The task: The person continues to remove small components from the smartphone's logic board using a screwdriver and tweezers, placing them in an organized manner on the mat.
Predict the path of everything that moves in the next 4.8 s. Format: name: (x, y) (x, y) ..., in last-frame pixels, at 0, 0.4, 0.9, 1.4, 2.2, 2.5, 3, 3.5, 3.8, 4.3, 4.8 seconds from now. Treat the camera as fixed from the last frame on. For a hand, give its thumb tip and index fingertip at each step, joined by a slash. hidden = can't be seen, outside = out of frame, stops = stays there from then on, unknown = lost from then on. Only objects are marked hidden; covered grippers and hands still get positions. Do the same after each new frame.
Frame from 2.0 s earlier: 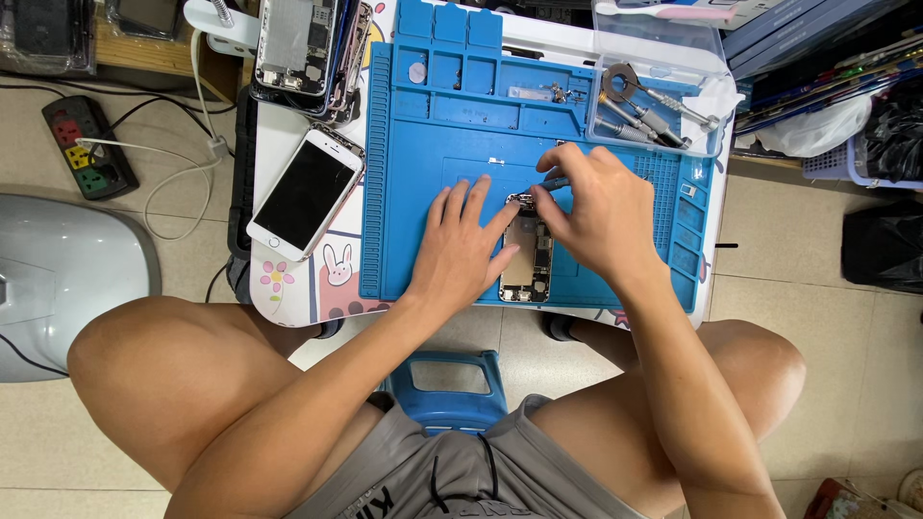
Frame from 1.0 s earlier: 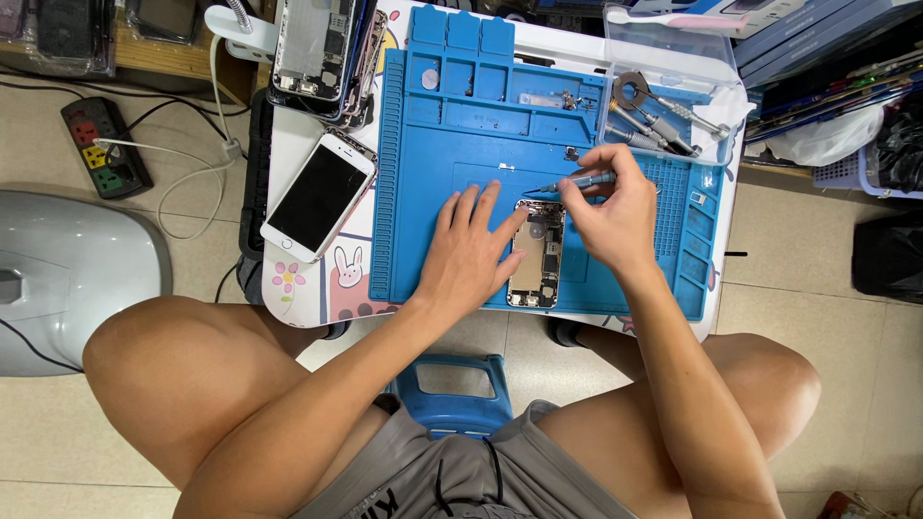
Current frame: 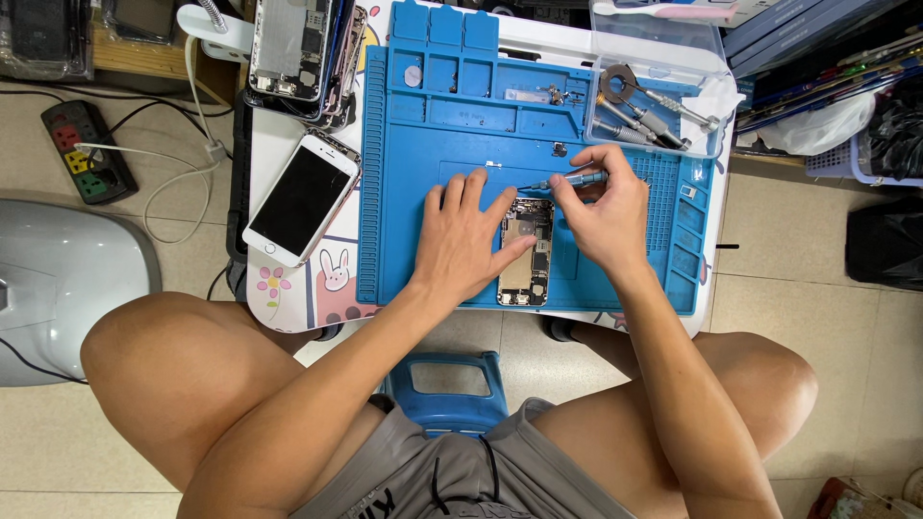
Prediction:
blue precision screwdriver: (574, 180) (606, 175) (646, 173) (641, 174) (665, 131) (654, 120) (652, 129) stops
curved metal tweezers: hidden (624, 210) (624, 210) (624, 210) (624, 210) (624, 210) (624, 210) (622, 227) (653, 217) (609, 222) (573, 208)
left hand: (535, 237)/(509, 193) (535, 244)/(513, 194) (528, 237)/(506, 190) (533, 243)/(508, 194) (517, 241)/(508, 196) stops
right hand: (561, 179)/(579, 162) (592, 172)/(612, 154) (639, 156)/(647, 157) (629, 160)/(636, 163) (666, 136)/(673, 124) (656, 128)/(660, 116) (633, 189)/(626, 171) (618, 223)/(615, 218) (628, 221)/(634, 209) (564, 218)/(564, 209) (539, 208)/(536, 201)

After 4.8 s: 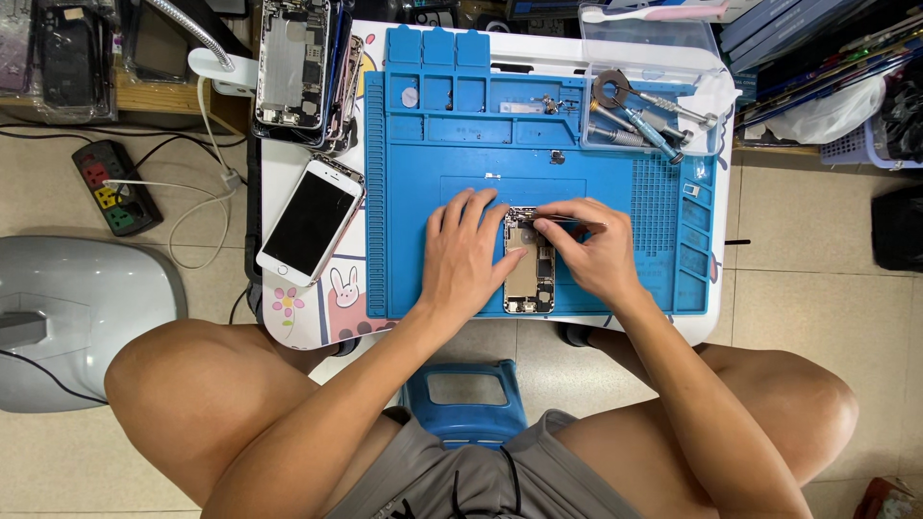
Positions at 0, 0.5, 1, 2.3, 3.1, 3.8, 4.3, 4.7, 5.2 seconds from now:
curved metal tweezers: (565, 219) (569, 219) (573, 212) (575, 208) (604, 193) (592, 191) (592, 189) (590, 180) (544, 158)
small metal bracket: hidden hidden hidden (527, 219) (542, 196) (542, 196) (542, 196) (539, 180) (492, 152)
right hand: (540, 218)/(537, 211) (541, 215)/(537, 213) (547, 216)/(544, 212) (545, 207)/(541, 205) (579, 191)/(578, 191) (572, 193)/(569, 186) (569, 192)/(567, 187) (569, 180)/(567, 174) (520, 155)/(520, 150)

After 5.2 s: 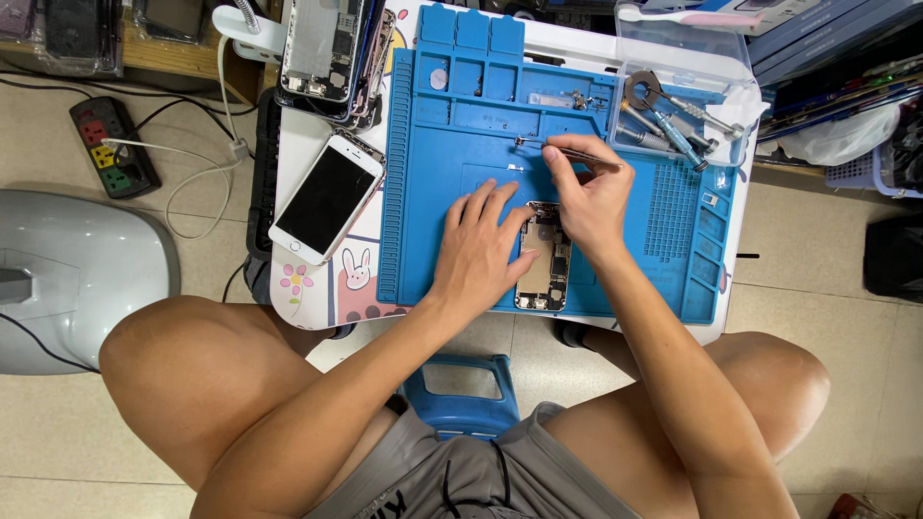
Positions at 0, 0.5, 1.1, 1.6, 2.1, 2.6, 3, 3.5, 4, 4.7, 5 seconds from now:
curved metal tweezers: (571, 153) (567, 153) (567, 151) (567, 151) (571, 154) (568, 159) (567, 159) (592, 184) (577, 201) stops
right hand: (548, 148)/(548, 142) (545, 149)/(544, 145) (544, 150)/(545, 145) (544, 148)/(545, 142) (547, 148)/(547, 145) (544, 153)/(542, 155) (543, 153)/(541, 155) (565, 177)/(565, 179) (550, 195)/(546, 195) stops

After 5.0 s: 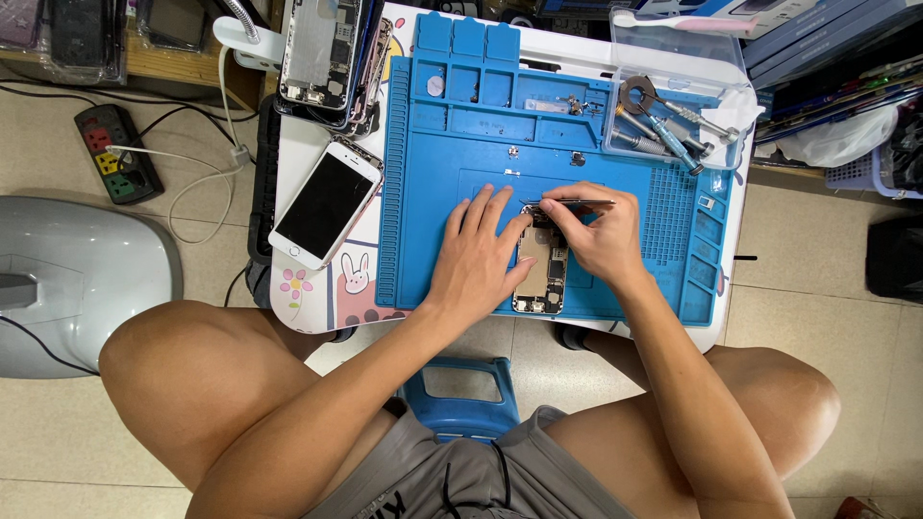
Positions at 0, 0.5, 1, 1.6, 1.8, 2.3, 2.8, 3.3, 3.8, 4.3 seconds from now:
curved metal tweezers: (571, 205) (571, 204) (571, 203) (569, 198) (570, 198) (572, 196) (570, 178) (549, 173) (563, 167) (571, 156)
right hand: (546, 199)/(543, 200) (546, 199)/(542, 199) (547, 198)/(543, 198) (544, 195)/(541, 195) (544, 195)/(541, 195) (546, 192)/(543, 192) (546, 170)/(542, 170) (527, 168)/(526, 165) (545, 164)/(547, 157) (560, 158)/(556, 142)

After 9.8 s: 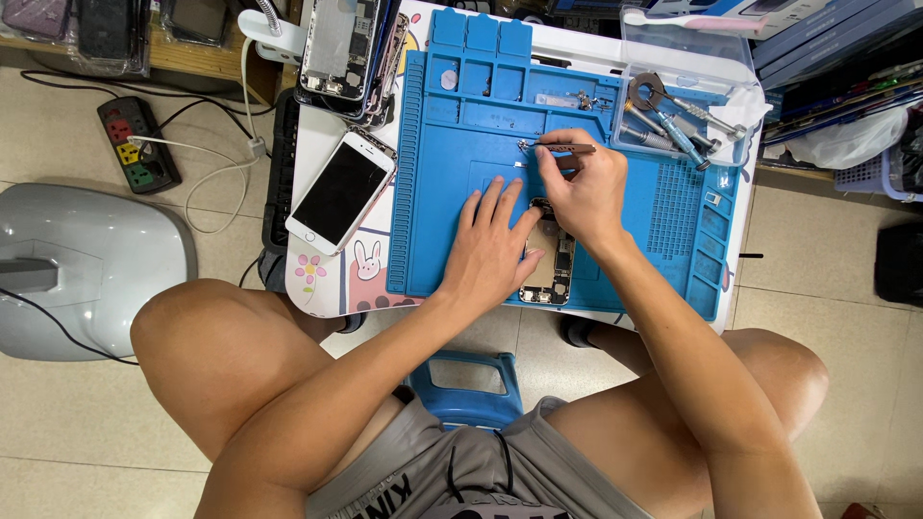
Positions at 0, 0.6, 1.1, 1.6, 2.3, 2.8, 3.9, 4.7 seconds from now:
curved metal tweezers: (560, 147) (559, 147) (558, 147) (581, 180) (587, 191) (586, 192) (564, 154) (563, 158)
right hand: (544, 151)/(543, 143) (545, 149)/(542, 142) (543, 152)/(542, 144) (565, 180)/(563, 174) (569, 194)/(566, 187) (570, 195)/(565, 186) (547, 154)/(545, 147) (543, 159)/(544, 151)

